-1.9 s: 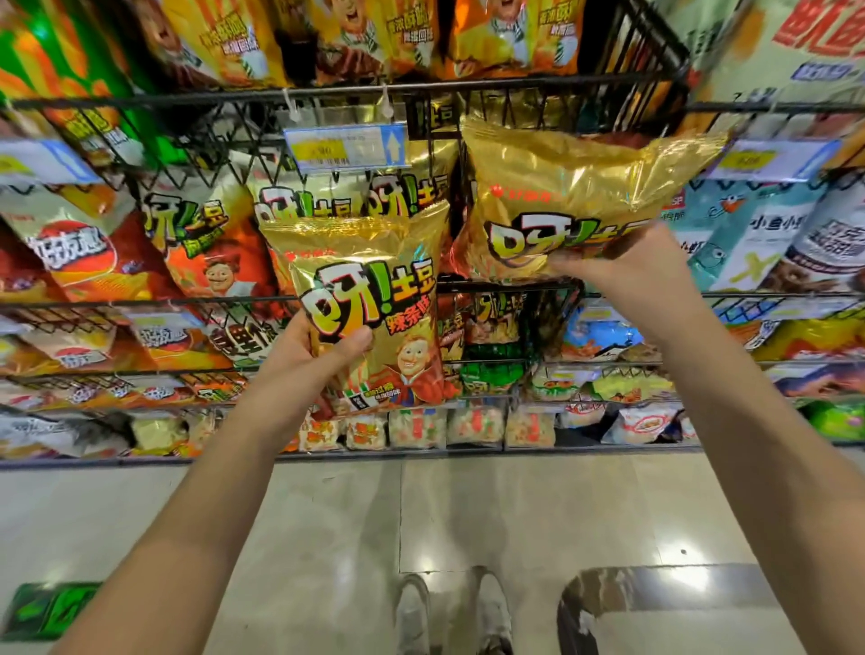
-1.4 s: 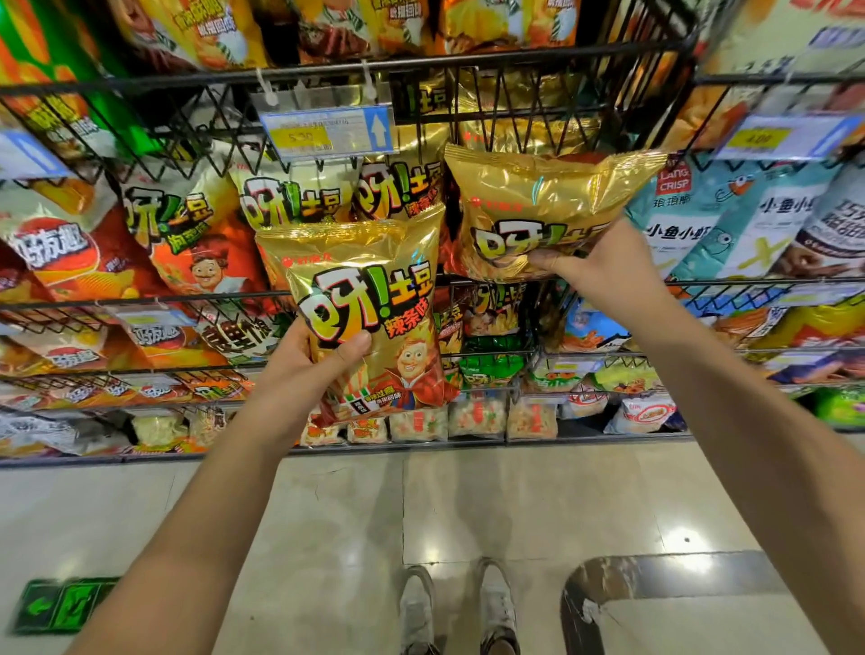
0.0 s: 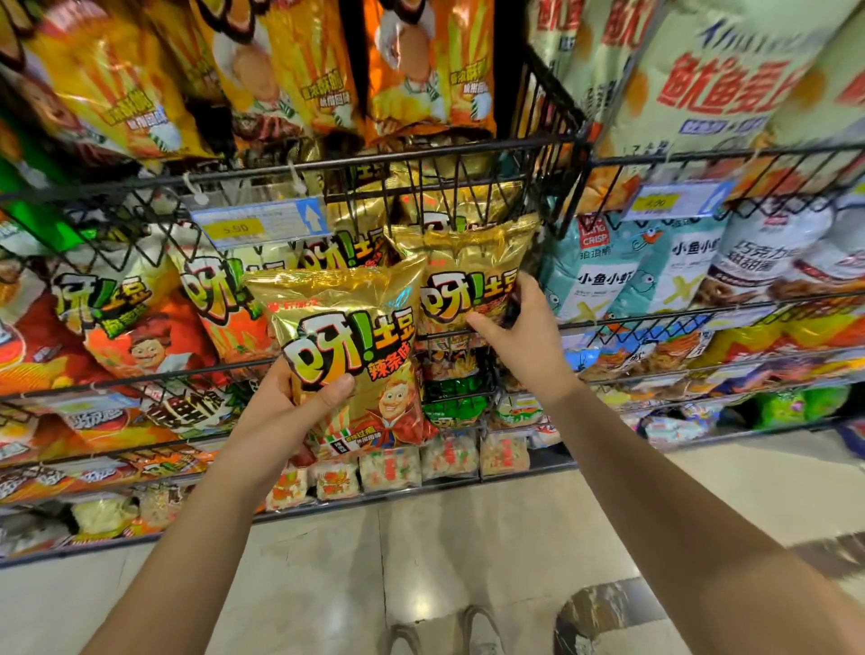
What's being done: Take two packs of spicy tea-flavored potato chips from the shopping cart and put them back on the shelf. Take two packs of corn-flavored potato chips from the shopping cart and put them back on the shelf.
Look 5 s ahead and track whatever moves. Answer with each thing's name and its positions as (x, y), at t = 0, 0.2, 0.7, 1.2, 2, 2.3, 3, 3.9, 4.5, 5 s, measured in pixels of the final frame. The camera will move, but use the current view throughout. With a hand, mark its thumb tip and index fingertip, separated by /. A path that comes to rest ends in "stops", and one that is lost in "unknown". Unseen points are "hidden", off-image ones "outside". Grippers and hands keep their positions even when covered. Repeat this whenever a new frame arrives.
gold chip bag: (351, 358) (352, 349) (365, 317) (375, 289) (362, 287) (367, 288) (363, 291) (363, 291) hidden hidden
left hand: (356, 372)/(331, 344) (355, 360)/(327, 331) (362, 353)/(328, 304) (352, 340)/(308, 292) (333, 301)/(315, 294) (334, 307)/(316, 307) (350, 361)/(322, 307) outside outside outside
right hand: (467, 312)/(513, 272) (478, 315)/(517, 287) (377, 344)/(406, 285) (377, 330)/(398, 285) (364, 300)/(406, 272) (361, 301)/(413, 279) (401, 354)/(418, 290) outside unknown

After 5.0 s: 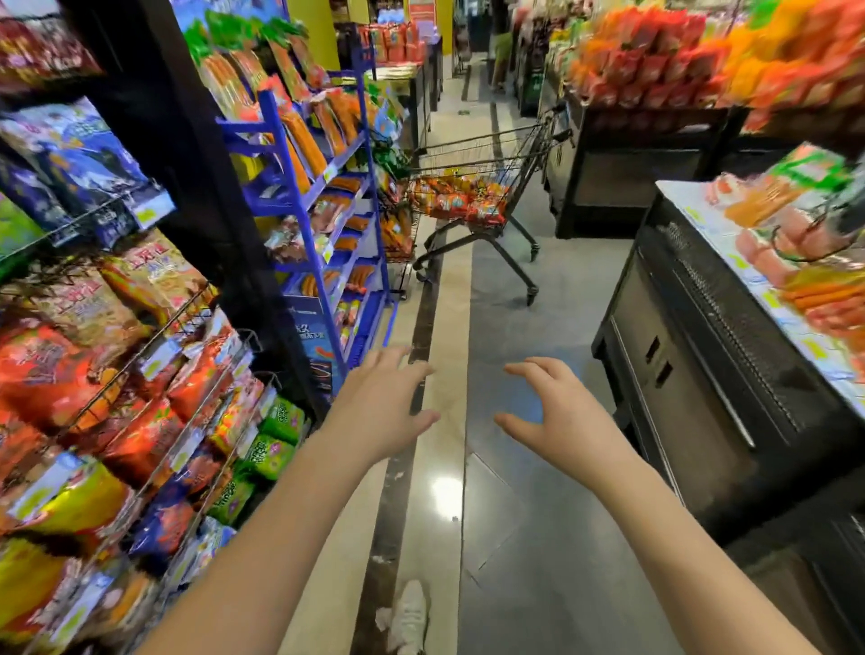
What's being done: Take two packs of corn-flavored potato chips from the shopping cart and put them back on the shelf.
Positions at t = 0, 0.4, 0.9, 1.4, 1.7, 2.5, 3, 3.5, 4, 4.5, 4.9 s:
left hand: (443, 410)/(436, 360) (412, 278)/(413, 250) (437, 209)/(436, 192) (459, 161)/(455, 151) (457, 150)/(455, 140) (453, 133)/(452, 128) (463, 132)/(460, 130) (459, 138)/(459, 137) (463, 150)/(460, 152) (467, 161)/(451, 184) (465, 173)/(461, 187)
right hand: (497, 414)/(505, 363) (451, 280)/(462, 249) (460, 209)/(468, 190) (480, 158)/(485, 145) (474, 147)/(479, 136) (468, 134)/(473, 126) (475, 128)/(479, 123) (473, 137)/(477, 134) (475, 146)/(478, 144) (480, 162)/(484, 162) (481, 169)/(484, 168)

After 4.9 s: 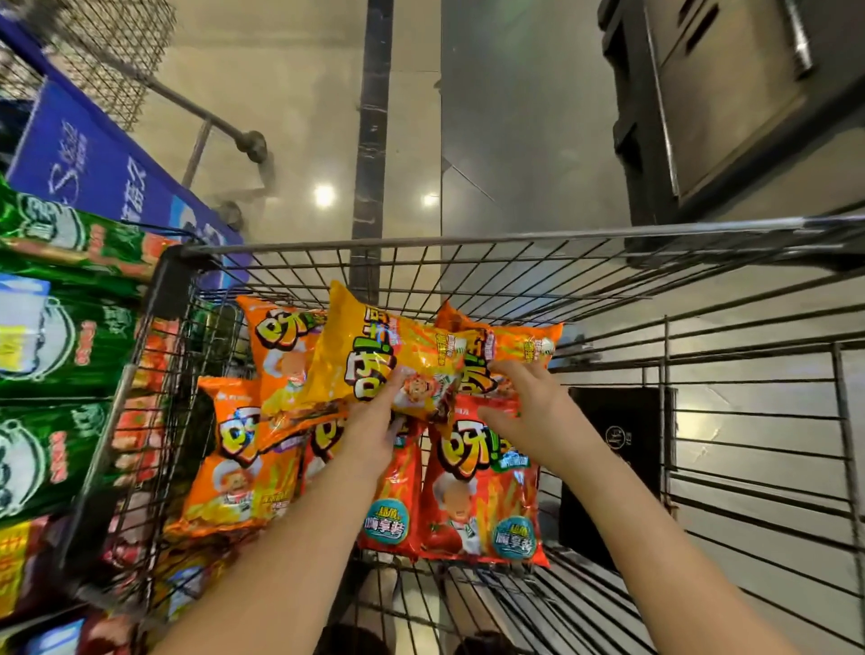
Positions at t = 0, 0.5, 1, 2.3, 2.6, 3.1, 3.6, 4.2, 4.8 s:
yellow chip bag: (383, 361) (359, 376) (364, 399) (321, 404) (271, 406) (90, 553) outside hidden hidden
orange chip bag: (500, 355) (487, 357) (488, 359) (524, 369) (535, 364) (465, 365) (325, 576) outside hidden
left hand: (408, 366)/(398, 382) (382, 388)/(357, 380) (375, 401)/(353, 383) (307, 404)/(294, 360) (155, 429)/(200, 341) unknown
right hand: (479, 407)/(490, 358) (490, 381)/(505, 328) (483, 382)/(492, 322) (501, 411)/(528, 356) (538, 459)/(541, 377) (444, 497)/(438, 409) outside unknown

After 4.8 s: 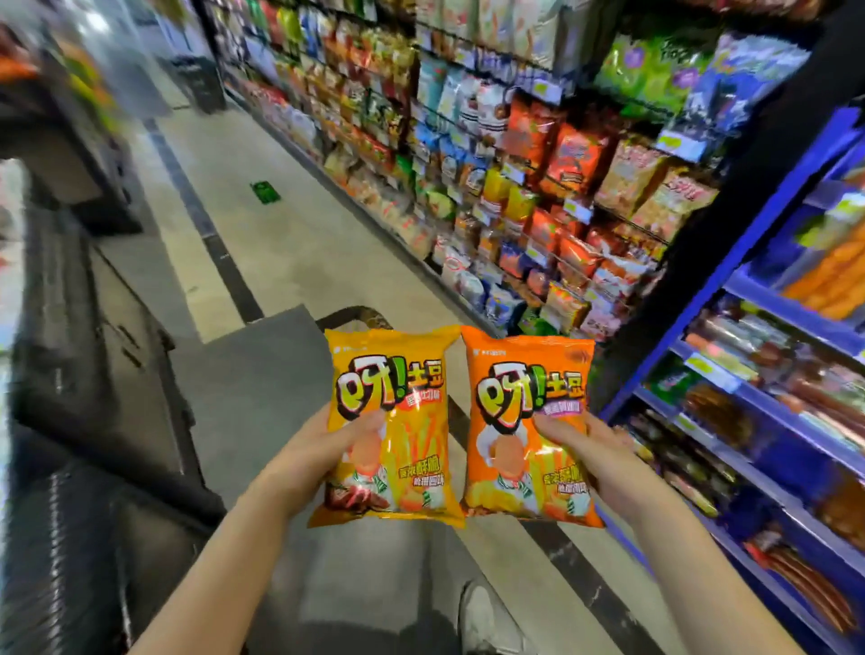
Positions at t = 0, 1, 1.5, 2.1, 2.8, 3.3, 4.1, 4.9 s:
yellow chip bag: (391, 425) (232, 217) (188, 155) (187, 111) (215, 64) (241, 29) outside outside
orange chip bag: (528, 425) (324, 212) (270, 157) (252, 114) (275, 79) (285, 44) (354, 6) outside
left hand: (381, 417)/(388, 402) (226, 202)/(228, 213) (182, 140)/(187, 152) (180, 96)/(186, 110) (210, 51)/(217, 63) (234, 17)/(248, 30) outside outside
right hand: (537, 422)/(531, 407) (317, 193)/(321, 197) (259, 139)/(268, 146) (245, 97)/(252, 101) (269, 67)/(277, 69) (271, 27)/(292, 41) outside/(361, 5) outside

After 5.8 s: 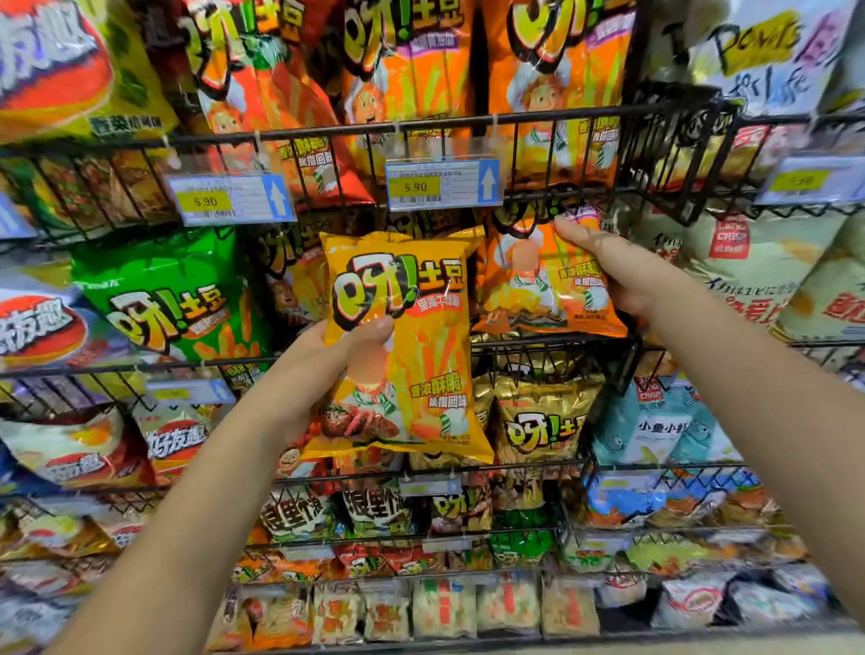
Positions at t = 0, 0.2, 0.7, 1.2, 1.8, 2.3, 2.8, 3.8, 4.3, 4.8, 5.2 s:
yellow chip bag: (400, 344) (401, 346) (410, 347) (415, 340) (438, 299) (417, 277) (420, 275) (424, 278) (419, 273) stops
left hand: (397, 314)/(382, 321) (396, 325)/(390, 330) (406, 329)/(393, 335) (401, 320)/(401, 324) (430, 250)/(394, 269) (400, 224)/(370, 247) (402, 274)/(361, 258) (397, 304)/(366, 274) (444, 340)/(422, 277) (579, 415)/(580, 342) outside
right hand: (550, 222)/(538, 242) (540, 235)/(534, 249) (536, 275)/(552, 276) (546, 273)/(589, 239) (488, 273)/(494, 269) (446, 243)/(463, 253) (442, 271)/(474, 244) (459, 302)/(477, 278) (470, 328)/(483, 272) (632, 419)/(666, 356) outside

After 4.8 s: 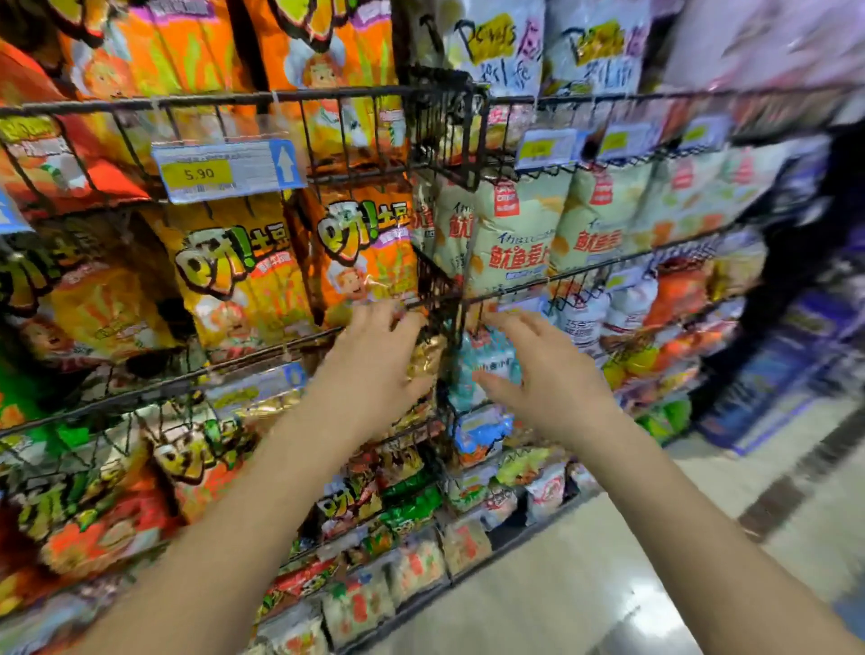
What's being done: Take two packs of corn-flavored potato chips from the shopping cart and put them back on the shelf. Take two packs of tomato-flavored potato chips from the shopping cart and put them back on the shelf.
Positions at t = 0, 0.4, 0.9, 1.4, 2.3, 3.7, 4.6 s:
left hand: (432, 374)/(419, 310) (673, 447)/(667, 385) outside outside outside outside outside
right hand: (473, 364)/(486, 305) (743, 457)/(768, 398) outside outside outside outside outside

